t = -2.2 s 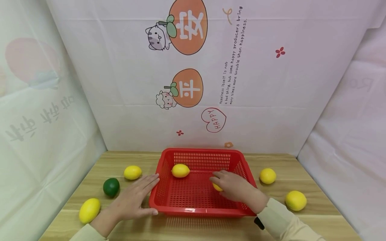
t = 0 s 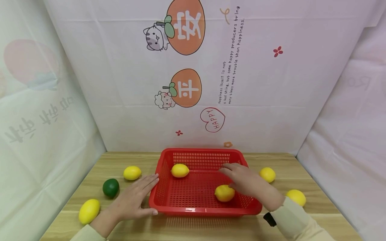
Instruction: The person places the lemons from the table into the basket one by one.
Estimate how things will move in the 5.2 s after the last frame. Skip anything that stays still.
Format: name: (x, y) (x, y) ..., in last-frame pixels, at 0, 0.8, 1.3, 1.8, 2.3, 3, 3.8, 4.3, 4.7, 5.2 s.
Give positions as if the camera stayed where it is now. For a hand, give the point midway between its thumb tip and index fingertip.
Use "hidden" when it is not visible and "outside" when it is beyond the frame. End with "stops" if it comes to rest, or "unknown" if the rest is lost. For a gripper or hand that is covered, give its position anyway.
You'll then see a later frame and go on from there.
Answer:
right hand: (228, 180) (242, 173) (250, 171) (261, 170) (271, 171) (283, 177) (289, 186) (289, 192) (288, 194) (289, 197)

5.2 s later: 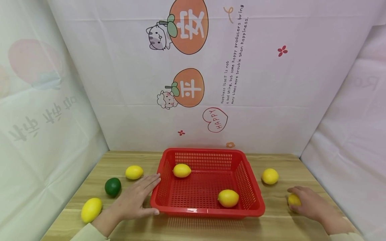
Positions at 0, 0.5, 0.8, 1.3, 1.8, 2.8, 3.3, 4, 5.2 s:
yellow lemon: (297, 202) (297, 202) (297, 202) (297, 201) (297, 202) (295, 196) (293, 190) (288, 182) (280, 173)
right hand: (292, 200) (293, 201) (293, 202) (293, 202) (293, 202) (290, 195) (290, 190) (285, 183) (277, 176)

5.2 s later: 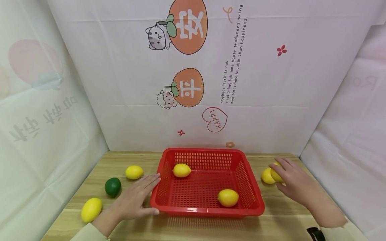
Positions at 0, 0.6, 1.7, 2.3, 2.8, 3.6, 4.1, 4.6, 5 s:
yellow lemon: (280, 173) (270, 170) (253, 168) (246, 169) (241, 172) (238, 177) (235, 178) (235, 178) (230, 182)
right hand: (277, 175) (266, 172) (249, 170) (242, 172) (237, 174) (234, 179) stops

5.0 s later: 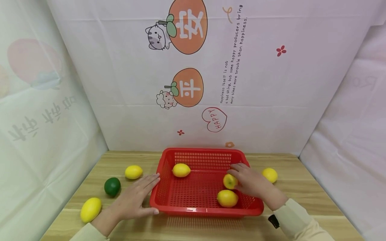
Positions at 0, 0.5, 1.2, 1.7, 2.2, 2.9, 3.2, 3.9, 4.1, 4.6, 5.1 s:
yellow lemon: (230, 181) (208, 197) stops
right hand: (235, 181) (238, 180) (242, 174) (247, 168) (257, 163) (266, 163) (268, 165) (267, 169) (266, 170) (265, 173) (265, 175)

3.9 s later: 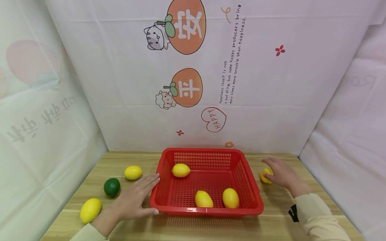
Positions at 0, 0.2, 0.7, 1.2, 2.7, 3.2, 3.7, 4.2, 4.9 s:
right hand: (267, 169) (266, 170) (265, 173) (264, 175) (266, 177) (265, 176) (265, 177) (266, 177) (268, 172)

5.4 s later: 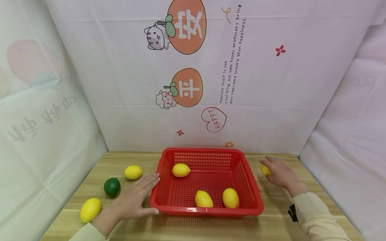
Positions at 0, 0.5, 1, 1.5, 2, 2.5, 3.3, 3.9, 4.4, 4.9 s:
yellow lemon: (268, 169) (267, 167) (265, 164) (264, 162) (261, 160) (257, 160) (247, 161) (240, 165) (235, 168) (231, 172)
right hand: (267, 169) (265, 166) (265, 165) (263, 163) (259, 162) (255, 162) (245, 165) (238, 168) (234, 172) (229, 177)

